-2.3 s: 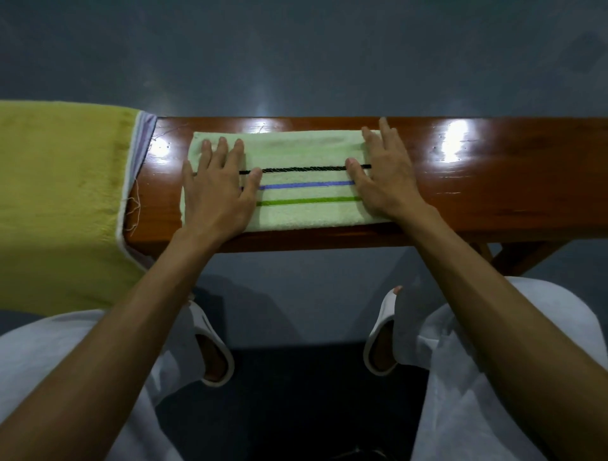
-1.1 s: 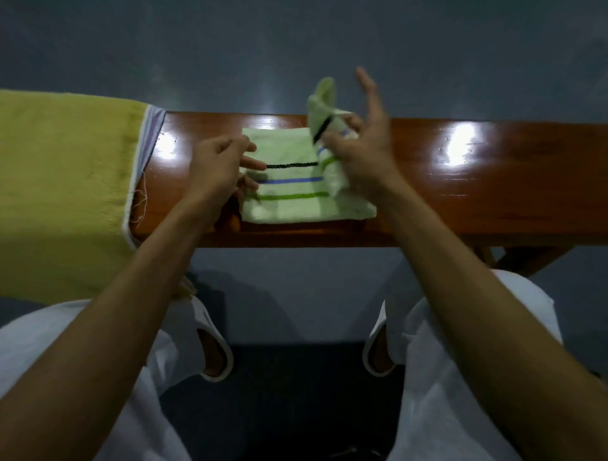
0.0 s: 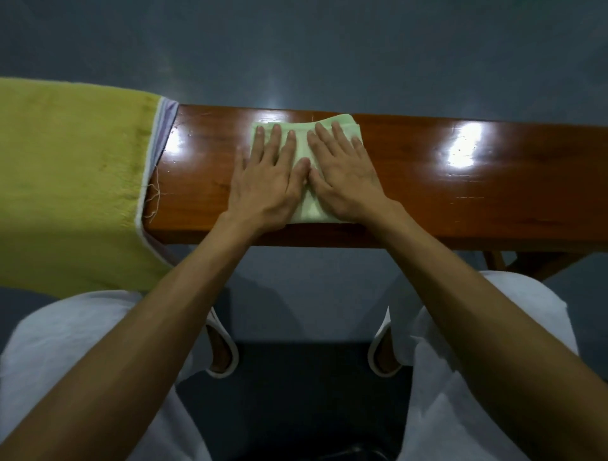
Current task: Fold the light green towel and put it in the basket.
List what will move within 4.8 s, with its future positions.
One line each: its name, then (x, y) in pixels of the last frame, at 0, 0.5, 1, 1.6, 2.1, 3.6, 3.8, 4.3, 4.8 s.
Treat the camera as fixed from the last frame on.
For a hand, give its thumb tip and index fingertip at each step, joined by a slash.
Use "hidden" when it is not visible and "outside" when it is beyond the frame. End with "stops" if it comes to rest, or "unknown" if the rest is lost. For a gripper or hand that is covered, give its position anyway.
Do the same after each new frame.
light green towel: (306, 171) (310, 172) (309, 171) (306, 191) (313, 184) (310, 170) (308, 170) (313, 170) (329, 188)
left hand: (302, 160)/(290, 129) (281, 158)/(267, 127) (277, 193)/(278, 169) (263, 232)/(269, 199) (270, 166)/(270, 177) (278, 170)/(273, 141) (263, 171)/(257, 148) (281, 173)/(271, 154) (283, 185)/(289, 170)
right hand: (308, 161)/(314, 127) (337, 150)/(352, 121) (343, 191)/(345, 165) (347, 236)/(341, 198) (358, 165)/(357, 174) (355, 168)/(352, 144) (358, 171)/(357, 147) (356, 169)/(350, 144) (370, 192)/(362, 166)

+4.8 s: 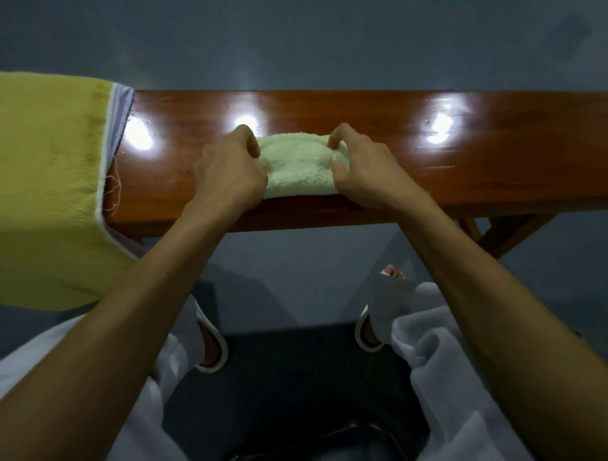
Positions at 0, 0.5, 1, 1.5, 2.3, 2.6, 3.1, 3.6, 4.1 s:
light green towel: (298, 165) (329, 160) (405, 182) (529, 206) (582, 353) (576, 397) (526, 408) (505, 407) (501, 409)
left hand: (250, 165)/(255, 149) (284, 161)/(290, 145) (354, 179)/(359, 165) (473, 197)/(476, 182) (546, 358)/(551, 343) (550, 398)/(555, 387) (524, 419)/(513, 401) (504, 432)/(488, 400) (510, 454)/(491, 407)
right hand: (340, 166)/(330, 140) (359, 157)/(363, 137) (434, 183)/(436, 162) (544, 209)/(549, 190) (597, 356)/(602, 346) (598, 411)/(597, 399) (543, 424)/(539, 409) (524, 412)/(523, 397) (513, 412)/(516, 397)

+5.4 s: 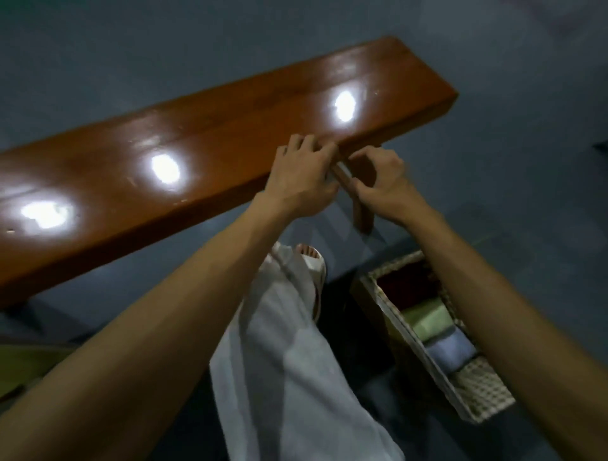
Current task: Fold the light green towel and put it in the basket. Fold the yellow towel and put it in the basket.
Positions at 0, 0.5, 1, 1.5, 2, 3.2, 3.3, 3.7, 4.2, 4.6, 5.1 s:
yellow towel with white trim: (24, 366) (24, 366) (24, 366) outside outside (53, 192) (55, 192) (46, 197) (68, 192) (52, 191) (65, 192)
left hand: (340, 181)/(336, 153) (133, 162)/(119, 135) outside outside outside (53, 201)/(30, 190) (32, 197)/(13, 185) outside (9, 215)/outside outside outside
right hand: (353, 183)/(355, 166) (168, 148)/(161, 128) outside outside outside (166, 140)/(173, 136) (185, 137)/(181, 131) (183, 155)/(195, 157) (195, 147)/(206, 150) (188, 124)/(183, 120) (192, 146)/(183, 122)

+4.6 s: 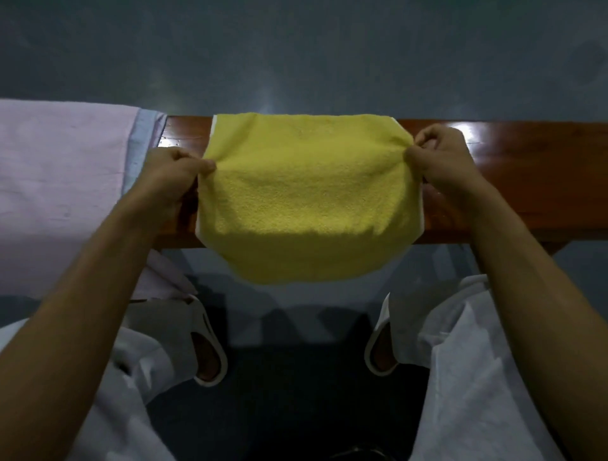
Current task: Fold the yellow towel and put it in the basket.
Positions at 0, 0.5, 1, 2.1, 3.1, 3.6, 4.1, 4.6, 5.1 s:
yellow towel with white trim: (310, 185) (310, 186) (312, 182) (308, 169) (297, 174) (304, 184) stops
left hand: (217, 162)/(209, 165) (221, 185)/(221, 158) (208, 156)/(200, 152) (214, 108)/(215, 102) (195, 229)/(192, 229) (260, 153)/(250, 146) (296, 169)/(280, 136) (260, 178)/(220, 145) (214, 158)/(198, 154)
right hand: (410, 152)/(412, 149) (404, 174)/(403, 149) (411, 158)/(418, 143) (409, 106)/(399, 102) (411, 211)/(412, 213) (367, 154)/(375, 164) (315, 173)/(324, 139) (353, 171)/(369, 139) (379, 149)/(395, 140)

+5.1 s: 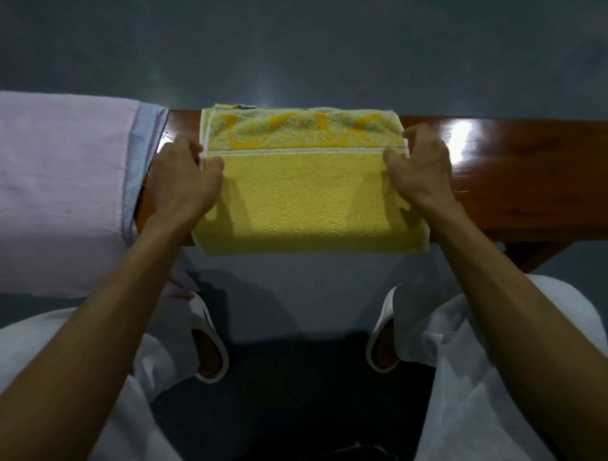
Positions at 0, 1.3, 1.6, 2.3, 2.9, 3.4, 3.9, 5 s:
yellow towel with white trim: (307, 183) (309, 181) (310, 176) (312, 150) (318, 105) (313, 126) (310, 142) (310, 173)
left hand: (218, 154)/(202, 150) (218, 169)/(222, 143) (204, 145)/(199, 122) (194, 96)/(185, 103) (199, 73)/(167, 76) unknown
right hand: (387, 147)/(403, 137) (396, 162)/(395, 139) (408, 141)/(414, 121) (448, 96)/(447, 87) (448, 68)/(476, 73) unknown

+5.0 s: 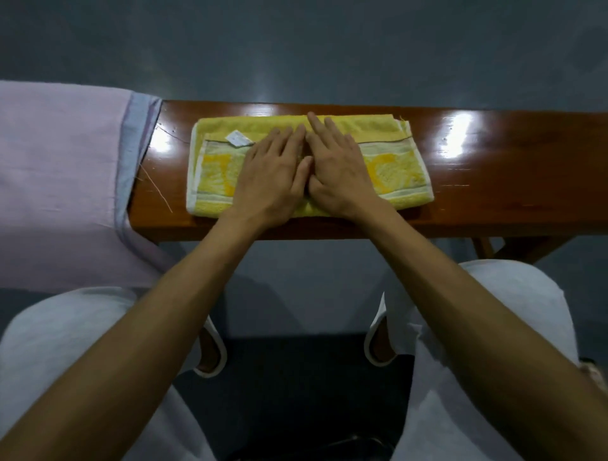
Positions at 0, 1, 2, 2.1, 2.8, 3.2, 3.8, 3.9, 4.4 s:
yellow towel with white trim: (308, 165) (305, 170) (353, 169) (357, 166) (297, 168) (301, 153) (306, 168) stops
left hand: (309, 156)/(298, 129) (259, 159)/(240, 122) (294, 144)/(282, 137) (266, 143)/(267, 144) (266, 150)/(262, 145) (298, 137)/(290, 111) (289, 155)/(273, 124) (289, 155)/(273, 124) (249, 160)/(251, 146)
right hand: (309, 170)/(305, 132) (359, 153)/(379, 120) (444, 122)/(445, 135) (436, 113)/(434, 121) (304, 128)/(308, 113) (308, 142)/(301, 122) (325, 147)/(338, 119) (326, 147)/(338, 119) (347, 150)/(353, 126)

